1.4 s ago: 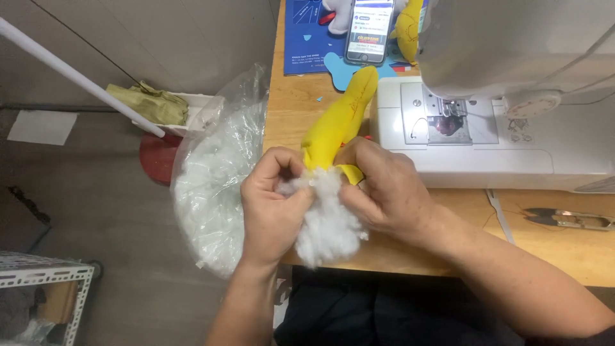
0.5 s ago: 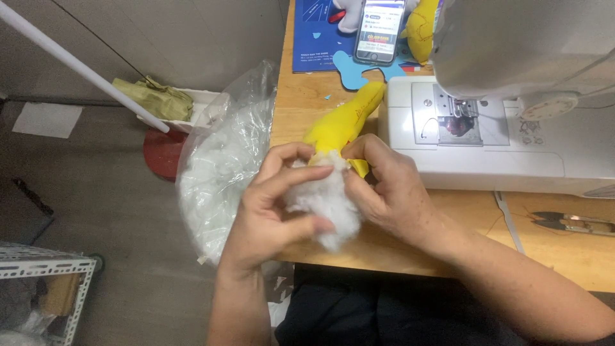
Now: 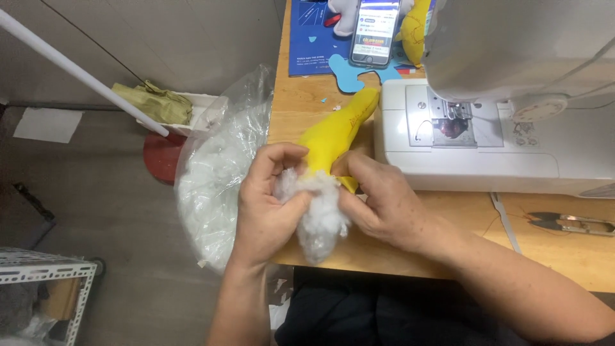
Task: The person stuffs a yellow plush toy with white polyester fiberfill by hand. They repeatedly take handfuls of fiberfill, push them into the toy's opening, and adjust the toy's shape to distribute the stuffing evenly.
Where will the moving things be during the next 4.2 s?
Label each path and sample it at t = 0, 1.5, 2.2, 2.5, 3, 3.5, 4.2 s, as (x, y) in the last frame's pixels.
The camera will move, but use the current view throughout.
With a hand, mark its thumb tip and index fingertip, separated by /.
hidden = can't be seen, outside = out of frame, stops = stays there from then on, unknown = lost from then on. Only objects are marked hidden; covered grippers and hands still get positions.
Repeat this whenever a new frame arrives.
yellow plush toy: (334, 136) (348, 124) (348, 98) (360, 122) (355, 117) (361, 117) (358, 126)
handful of white fiberfill: (318, 210) (324, 207) (350, 192) (342, 221) (342, 196) (330, 197) (352, 203)
left hand: (310, 196)/(305, 153) (315, 162)/(306, 167) (334, 174)/(331, 172) (328, 171)/(316, 175) (345, 171)/(336, 156) (322, 153)/(312, 165) (341, 182)/(341, 170)
right hand: (336, 186)/(333, 178) (323, 208)/(338, 185) (376, 172)/(370, 175) (344, 198)/(367, 199) (367, 173)/(363, 169) (342, 186)/(338, 185) (373, 189)/(369, 181)

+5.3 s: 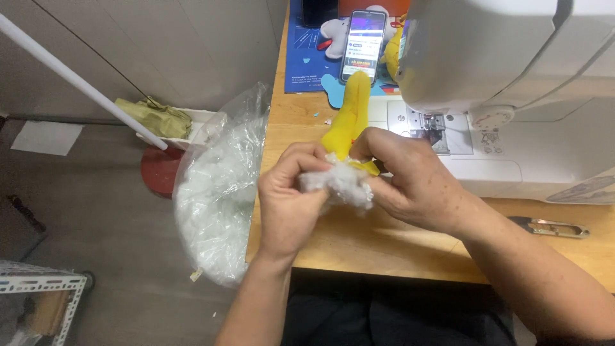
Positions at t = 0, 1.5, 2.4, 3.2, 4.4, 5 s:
yellow plush toy: (347, 127) (358, 124) (358, 126) (344, 139) (344, 145) (318, 159)
handful of white fiberfill: (341, 184) (346, 169) (338, 170) (352, 172) (358, 178) (374, 155)
left hand: (334, 186)/(333, 171) (345, 186)/(344, 180) (333, 180)/(348, 167) (337, 183)/(355, 166) (311, 169)/(305, 154) (311, 152)/(291, 122)
right hand: (354, 176)/(365, 172) (364, 171)/(365, 161) (363, 172)/(367, 165) (360, 163)/(364, 168) (373, 170)/(372, 167) (381, 189)/(367, 168)

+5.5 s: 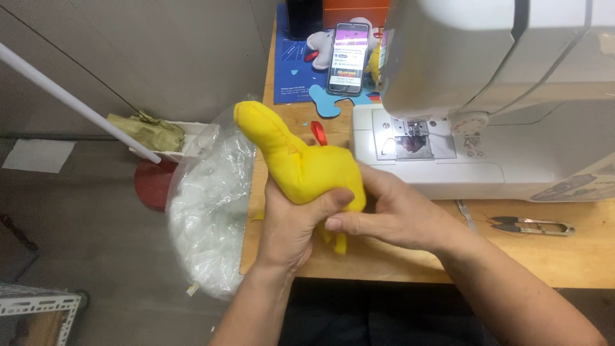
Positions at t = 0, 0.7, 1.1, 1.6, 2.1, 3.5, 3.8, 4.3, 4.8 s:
yellow plush toy: (309, 169) (301, 179) (321, 161) (309, 172) (311, 184) (339, 157) (336, 173) (323, 166) (348, 160)
left hand: (350, 191)/(310, 141) (307, 182)/(309, 160) (312, 216)/(313, 144) (298, 172)/(300, 142) (269, 207)/(296, 160) (347, 176)/(354, 145) (326, 160)/(323, 139) (340, 174)/(316, 118) (338, 187)/(349, 133)
right hand: (329, 223)/(311, 179) (342, 218)/(352, 238) (360, 203)/(363, 221) (349, 216)/(347, 194) (348, 208)/(362, 170) (365, 212)/(365, 230) (342, 218)/(348, 212) (357, 218)/(355, 227) (392, 202)/(392, 207)

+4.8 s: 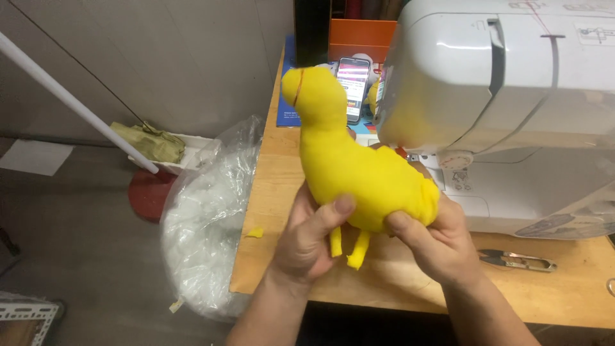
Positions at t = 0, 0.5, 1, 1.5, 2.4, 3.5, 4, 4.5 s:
yellow plush toy: (357, 175) (343, 182) (340, 192) (343, 192) (351, 193) (336, 187) (340, 201) (343, 194)
left hand: (349, 198)/(359, 151) (337, 201)/(328, 151) (348, 182)/(338, 152) (341, 190)/(328, 155) (350, 186)/(336, 150) (360, 208)/(335, 160) (354, 205)/(349, 192) (358, 205)/(318, 154)
right hand: (396, 217)/(395, 222) (377, 224)/(357, 229) (369, 227)/(365, 238) (374, 219)/(361, 226) (364, 226)/(364, 196) (392, 218)/(394, 195) (397, 222)/(406, 214) (396, 227)/(390, 214)

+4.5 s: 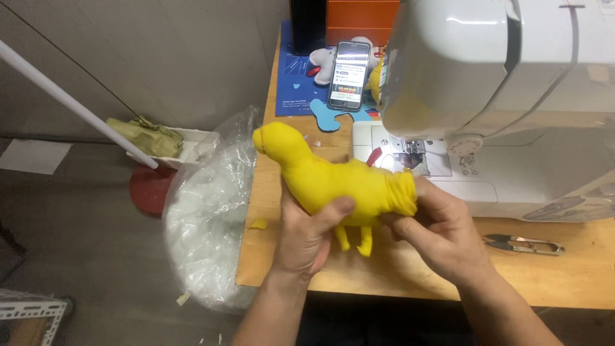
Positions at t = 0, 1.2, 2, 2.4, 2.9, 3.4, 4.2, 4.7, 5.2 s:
yellow plush toy: (336, 186) (345, 201) (349, 204) (343, 201) (348, 212) (355, 215) (350, 194) (326, 230) (340, 232)
left hand: (350, 198)/(309, 147) (342, 211)/(322, 151) (324, 203)/(329, 149) (355, 210)/(320, 143) (346, 245)/(333, 161) (341, 208)/(337, 194) (337, 203)/(338, 171) (321, 238)/(291, 189) (342, 257)/(337, 207)
right hand: (391, 219)/(385, 206) (417, 206)/(419, 195) (378, 251)/(383, 203) (378, 256)/(370, 199) (400, 228)/(398, 199) (419, 218)/(401, 203) (418, 201)/(395, 199) (389, 245)/(389, 248) (405, 243)/(397, 237)

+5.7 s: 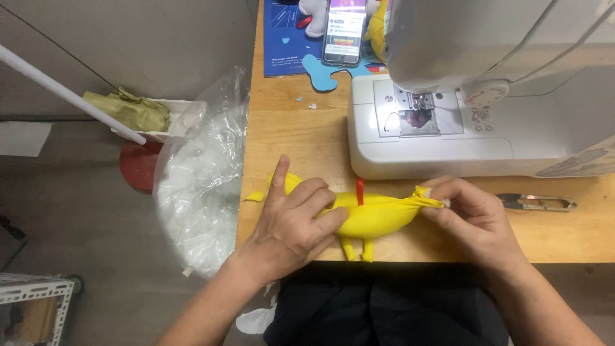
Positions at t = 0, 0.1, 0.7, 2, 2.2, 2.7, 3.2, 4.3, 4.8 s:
yellow plush toy: (352, 213) (354, 213) (359, 211) (333, 193) (330, 187) (330, 184) (358, 196) (357, 184) (354, 182)
left hand: (338, 217)/(337, 215) (349, 237)/(336, 204) (350, 240)/(366, 180) (406, 207)/(404, 189) (409, 206)/(413, 182) (403, 200)/(401, 198) (371, 235)/(371, 222) (421, 220)/(415, 226) (443, 224)/(430, 223)
right hand: (427, 211)/(428, 209) (428, 213)/(427, 209) (426, 203)/(430, 201) (415, 214)/(416, 187) (409, 221)/(417, 193) (413, 217)/(408, 189) (424, 206)/(416, 195) (426, 218)/(445, 202) (431, 221)/(445, 205)

